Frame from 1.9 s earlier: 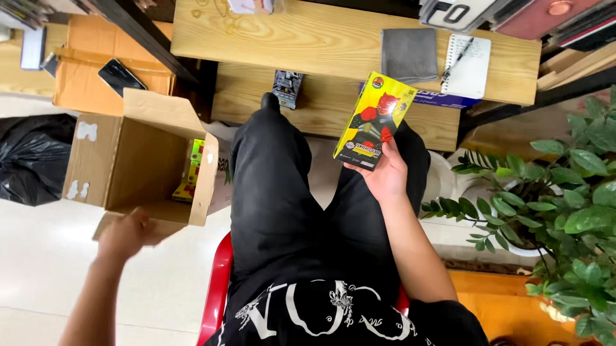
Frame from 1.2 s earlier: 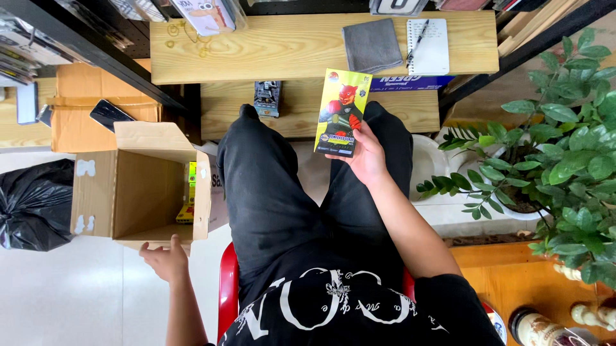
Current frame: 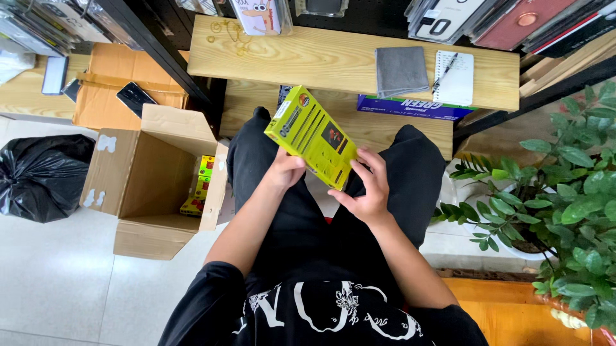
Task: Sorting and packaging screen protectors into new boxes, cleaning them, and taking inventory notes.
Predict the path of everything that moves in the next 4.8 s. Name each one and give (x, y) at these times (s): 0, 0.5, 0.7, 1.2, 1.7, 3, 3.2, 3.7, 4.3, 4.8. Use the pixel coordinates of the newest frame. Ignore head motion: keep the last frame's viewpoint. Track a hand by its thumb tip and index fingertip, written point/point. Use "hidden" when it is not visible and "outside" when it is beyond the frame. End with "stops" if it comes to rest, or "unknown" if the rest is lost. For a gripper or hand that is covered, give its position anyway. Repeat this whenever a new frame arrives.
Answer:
yellow screen protector box: (313, 137) (342, 155) (346, 149) (329, 143) (329, 165) (314, 174) (313, 176) (314, 177) (326, 191) (330, 193)
left hand: (310, 163)/(309, 117) (358, 176)/(322, 128) (352, 175)/(318, 127) (341, 165)/(308, 125) (348, 177)/(313, 140) (324, 164)/(297, 156) (337, 174)/(292, 156) (341, 177)/(295, 144) (345, 217)/(325, 159) (342, 226)/(329, 163)
right hand: (328, 188)/(352, 160) (337, 171)/(349, 156) (342, 174)/(347, 164) (332, 180)/(337, 163) (337, 183)/(344, 178) (310, 207)/(310, 207) (325, 218)/(318, 199) (343, 208)/(332, 202) (332, 211)/(328, 173) (325, 222)/(326, 170)

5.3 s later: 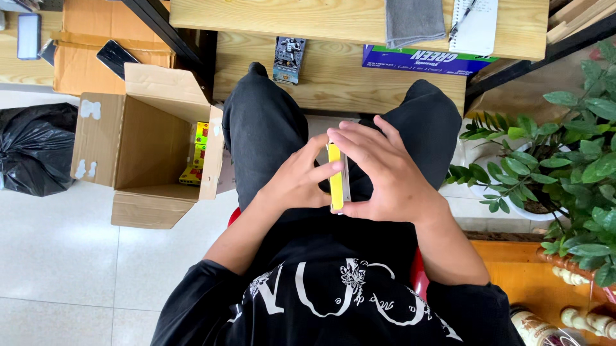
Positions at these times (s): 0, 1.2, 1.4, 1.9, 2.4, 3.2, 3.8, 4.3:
yellow screen protector box: (336, 177) (270, 142) (261, 138) (288, 189) (286, 211) stops
stack of white-sleeved screen protectors: hidden hidden (331, 126) (359, 123) (327, 162) (339, 137) stops
left hand: (346, 197)/(346, 166) (312, 152)/(343, 139) (301, 149)/(334, 136) (298, 224)/(294, 166) (315, 185)/(343, 159) (337, 160)/(333, 140) (340, 157)/(335, 142) (337, 154)/(334, 138)
right hand: (329, 207)/(330, 137) (341, 115)/(314, 113) (333, 125)/(310, 122) (378, 116)/(381, 106) (331, 158)/(329, 138) (354, 139)/(356, 138) (349, 138)/(349, 137) (352, 138)/(352, 133)

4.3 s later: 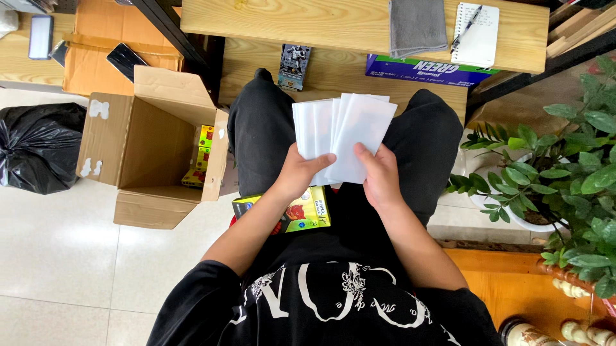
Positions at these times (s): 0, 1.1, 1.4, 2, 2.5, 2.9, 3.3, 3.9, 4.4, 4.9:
stack of white-sleeved screen protectors: (342, 138) (349, 131) (347, 133) (353, 125) (286, 126) (271, 145) (276, 149) (283, 137) (371, 124) (365, 161)
left hand: (339, 157)/(336, 142) (324, 147)/(322, 144) (328, 143)/(325, 142) (327, 143)/(321, 138) (279, 138)/(262, 114) (301, 156)/(232, 121) (305, 154)/(238, 123) (309, 159)/(244, 121) (306, 214)/(319, 183) (300, 202)/(299, 205)
right hand: (354, 142)/(355, 137) (378, 133)/(380, 126) (371, 135)/(376, 128) (378, 129)/(382, 118) (287, 137)/(284, 120) (269, 153)/(268, 138) (267, 158)/(265, 139) (274, 150)/(282, 135) (364, 125)/(368, 119) (356, 179)/(351, 162)

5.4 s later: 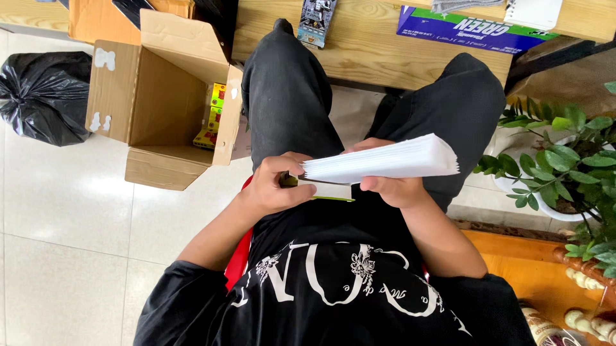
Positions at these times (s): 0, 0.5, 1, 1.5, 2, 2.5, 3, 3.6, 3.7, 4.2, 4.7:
yellow screen protector box: (316, 189) (319, 194) (318, 186) (319, 185) (313, 187) (311, 185) (307, 172) (334, 123) (339, 101) (359, 13) outside
stack of white-sleeved screen protectors: (379, 161) (365, 171) (319, 176) hidden hidden hidden hidden hidden hidden hidden hidden
small white spiral notebook: (534, 10) (534, 10) (534, 10) (534, 10) (534, 10) (534, 10) (534, 10) (534, 10) (534, 10) outside (478, 18)
black and clear ballpoint pen: outside outside outside outside outside outside outside outside outside outside (487, 19)
left hand: (318, 182)/(311, 179) (320, 190)/(305, 176) (305, 187)/(293, 182) (301, 210)/(301, 189) (320, 196)/(302, 179) (312, 183)/(301, 176) (295, 159)/(295, 153) (334, 95)/(326, 78) (340, 68)/(332, 48) outside outside
right hand: (359, 185)/(350, 156) (338, 190)/(334, 168) (337, 191)/(335, 156) (333, 195)/(334, 182) (326, 187)/(328, 176) (325, 189)/(328, 172) (326, 180)/(326, 168) (475, 33)/(490, 9) (497, 19)/outside (534, 27)/(534, 9) (482, 47)/(476, 46)

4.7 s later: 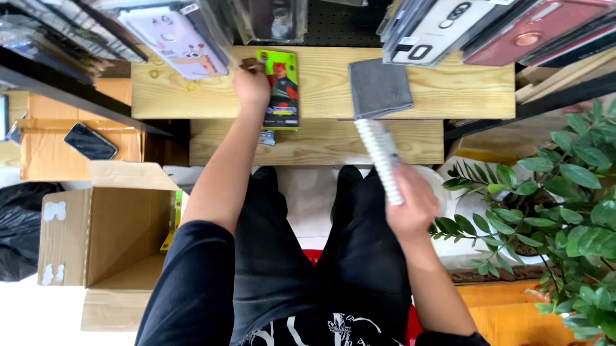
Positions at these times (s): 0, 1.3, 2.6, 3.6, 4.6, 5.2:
yellow screen protector box: (279, 89) (266, 86) (278, 84) (288, 93) (271, 84) (271, 84)
small white spiral notebook: (380, 159) (304, 138) (326, 116) (372, 97) (317, 114) (313, 114)
black and clear ballpoint pen: (391, 151) (343, 102) (383, 114) (442, 119) (395, 103) (399, 112)
left hand: (260, 60)/(259, 64) (268, 119)/(312, 111) (281, 110)/(264, 77) (304, 134)/(275, 90) (296, 117)/(301, 95) (286, 128)/(303, 99)
right hand: (393, 172)/(388, 172) (373, 107)/(359, 136) (345, 120)/(363, 101) (389, 117)/(419, 107) (370, 122)/(387, 75) (354, 120)/(365, 102)

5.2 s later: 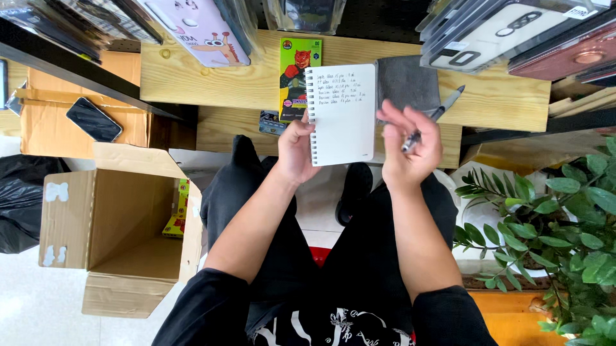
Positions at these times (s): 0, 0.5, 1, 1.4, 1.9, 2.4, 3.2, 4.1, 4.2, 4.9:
small white spiral notebook: (342, 114) (362, 135) (360, 149) stops
black and clear ballpoint pen: (433, 118) (397, 157) (384, 175) (388, 179) (382, 179) (381, 178) (383, 180) stops
left hand: (311, 127)/(331, 95) (327, 136)/(359, 121) (322, 120)/(375, 127) (315, 123)/(365, 132) (316, 119)/(363, 137) (316, 118)/(363, 136) (316, 117)/(366, 133) stops
right hand: (387, 126)/(403, 107) (384, 142)/(392, 150) (348, 158)/(352, 154) (354, 157)/(363, 161) (349, 153)/(357, 158) (350, 152)/(357, 159) (352, 152)/(360, 163) (352, 150)/(361, 163) (353, 151)/(362, 164) (358, 147)/(367, 165)

